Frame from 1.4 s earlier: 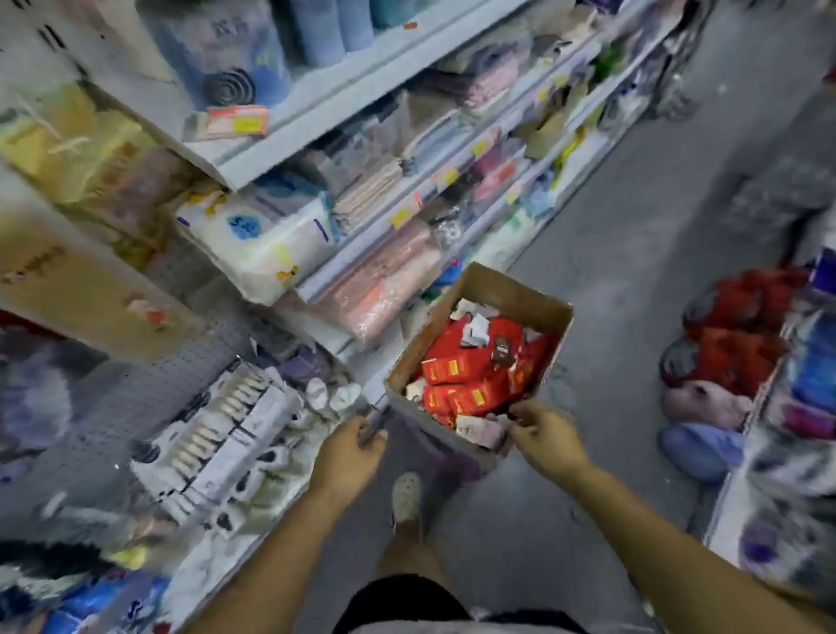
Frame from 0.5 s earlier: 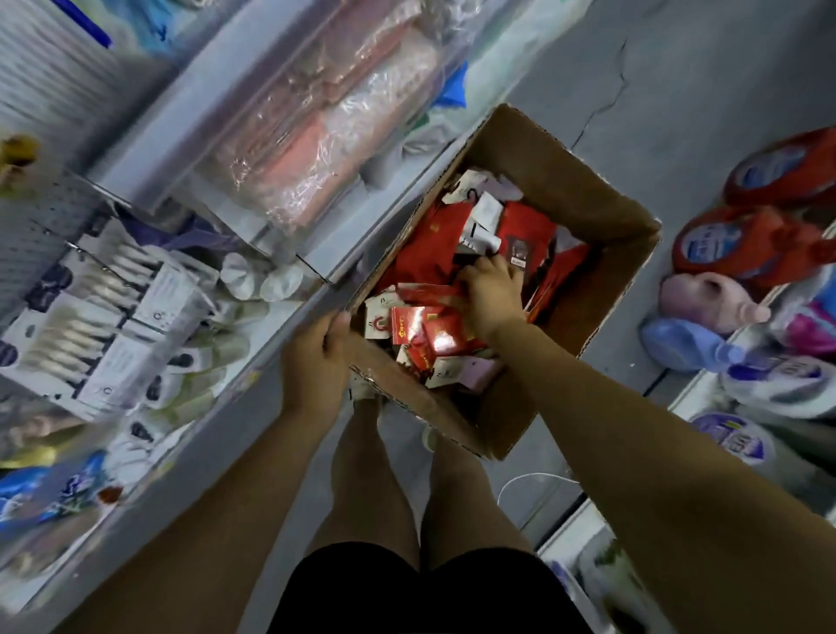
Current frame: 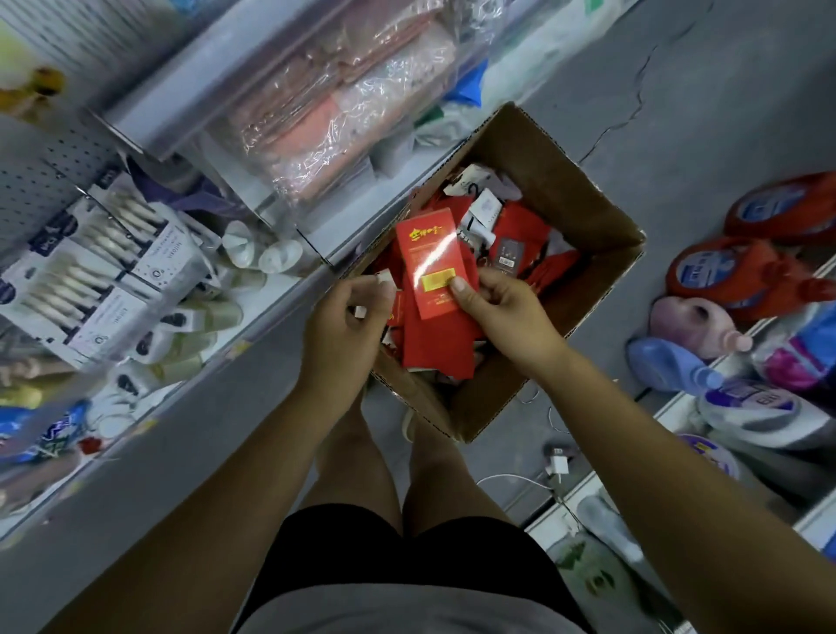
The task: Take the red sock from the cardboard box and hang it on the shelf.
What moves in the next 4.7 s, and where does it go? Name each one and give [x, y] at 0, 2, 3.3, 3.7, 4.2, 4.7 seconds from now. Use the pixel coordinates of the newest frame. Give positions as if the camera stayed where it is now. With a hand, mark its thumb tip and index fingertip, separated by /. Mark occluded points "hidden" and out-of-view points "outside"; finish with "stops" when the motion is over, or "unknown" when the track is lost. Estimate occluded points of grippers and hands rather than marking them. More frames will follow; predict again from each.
red sock pair with red tag and round orange sticker: [435, 294] [319, 592] hidden hidden hidden hidden
left hand: [388, 282]/[388, 286] [160, 572]/[325, 429] unknown
right hand: [456, 284]/[443, 283] [270, 512]/[254, 497] unknown

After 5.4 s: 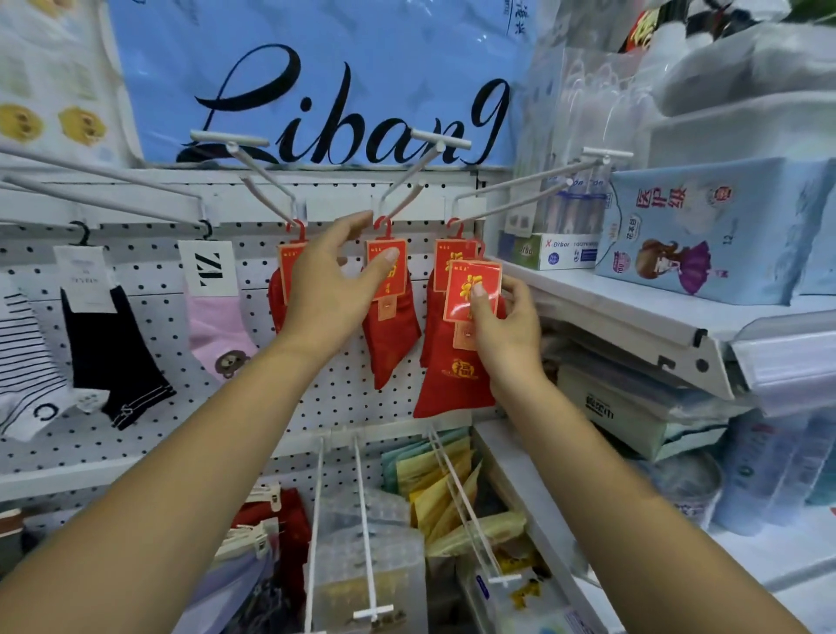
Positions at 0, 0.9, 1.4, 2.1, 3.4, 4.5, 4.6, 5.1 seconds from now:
red sock pair with red tag and gold emblem: [462, 342] [448, 310] [435, 311] stops
left hand: [393, 249]/[373, 211] [403, 259]/[392, 212] [397, 474]/[400, 419] outside outside outside outside outside
right hand: [480, 280]/[490, 275] [463, 270]/[487, 249] [491, 473]/[516, 433] outside outside outside outside outside

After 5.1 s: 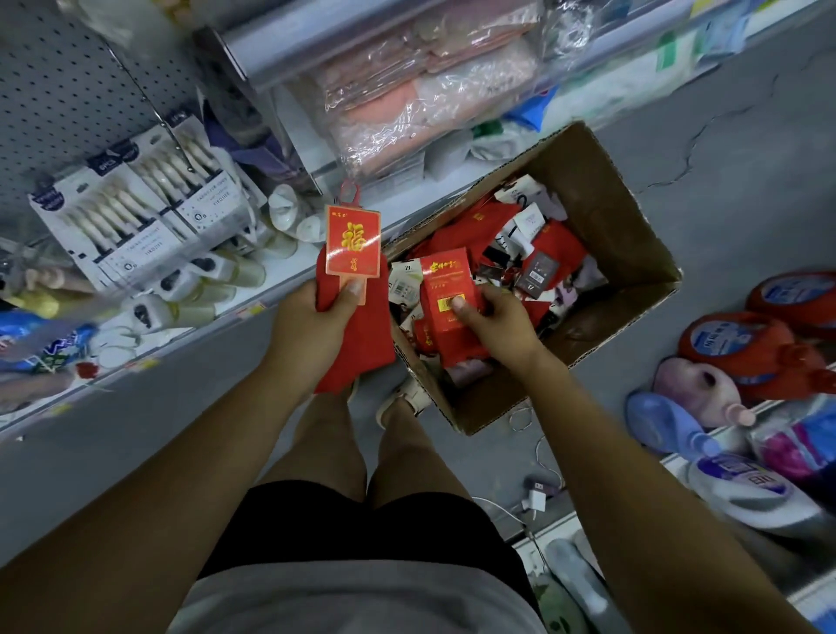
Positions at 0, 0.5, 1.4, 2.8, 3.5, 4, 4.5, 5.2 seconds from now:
plain red sock pair with red tag: [354, 301] [342, 334] outside hidden hidden hidden hidden hidden
red sock pair with gold emblem and orange sticker: [453, 307] [408, 360] outside hidden hidden hidden hidden hidden
left hand: [356, 276]/[360, 282] [320, 313]/[354, 301] outside unknown
right hand: [454, 299]/[456, 295] [417, 323]/[393, 330] outside unknown

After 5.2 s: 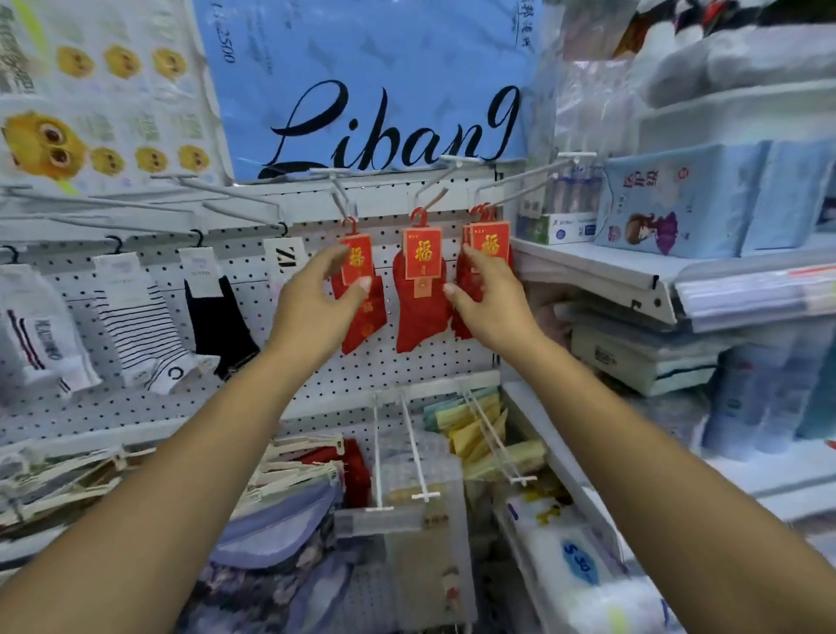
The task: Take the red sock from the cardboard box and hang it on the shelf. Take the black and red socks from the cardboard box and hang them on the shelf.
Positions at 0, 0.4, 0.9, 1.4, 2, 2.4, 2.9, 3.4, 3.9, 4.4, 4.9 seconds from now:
left hand: [366, 278]/[349, 246] [463, 532]/[457, 479] outside outside outside outside outside outside outside outside outside
right hand: [445, 285]/[465, 246] [562, 545]/[577, 494] outside outside outside outside outside outside outside outside outside

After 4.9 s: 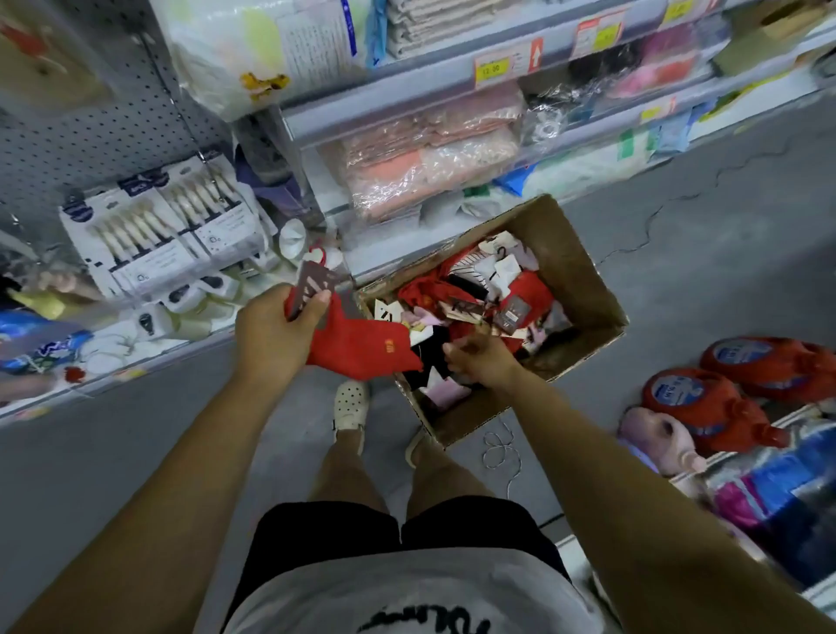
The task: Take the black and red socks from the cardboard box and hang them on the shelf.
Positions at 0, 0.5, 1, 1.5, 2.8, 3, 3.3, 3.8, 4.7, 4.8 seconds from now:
red sock pair with gray tag: [350, 340] [304, 382] [335, 349] [391, 378] [282, 568] outside outside outside outside outside
black sock pair with white tag: [431, 353] [418, 348] [429, 333] [453, 423] [442, 554] [220, 551] outside outside outside outside
left hand: [322, 290]/[309, 321] [262, 344]/[249, 370] [324, 312]/[326, 332] [404, 339]/[434, 345] outside/[287, 492] outside unknown
right hand: [448, 353]/[453, 360] [413, 345]/[409, 369] [443, 336]/[435, 341] [469, 429]/[450, 395] [472, 445]/[437, 408] [185, 466]/[185, 441] outside unknown

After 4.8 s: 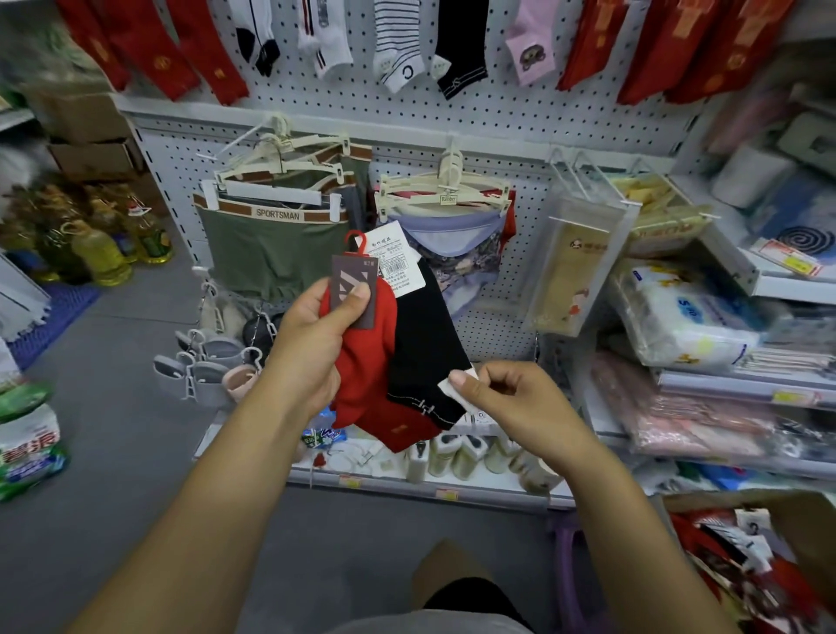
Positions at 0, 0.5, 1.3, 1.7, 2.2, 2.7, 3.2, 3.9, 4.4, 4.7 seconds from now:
red sock pair with gray tag: [366, 359] [371, 293] [394, 154] [399, 103] [393, 93] [343, 72] [236, 90] [183, 1] [202, 27] [201, 33]
black sock pair with white tag: [423, 337] [428, 272] [440, 144] [472, 47] [466, 38] stops
left hand: [367, 288]/[370, 274] [380, 202]/[386, 188] [432, 28]/[437, 29] outside outside outside outside outside outside outside
right hand: [453, 374]/[487, 407] [441, 202]/[429, 209] [456, 39]/[466, 26] outside outside outside outside outside outside outside

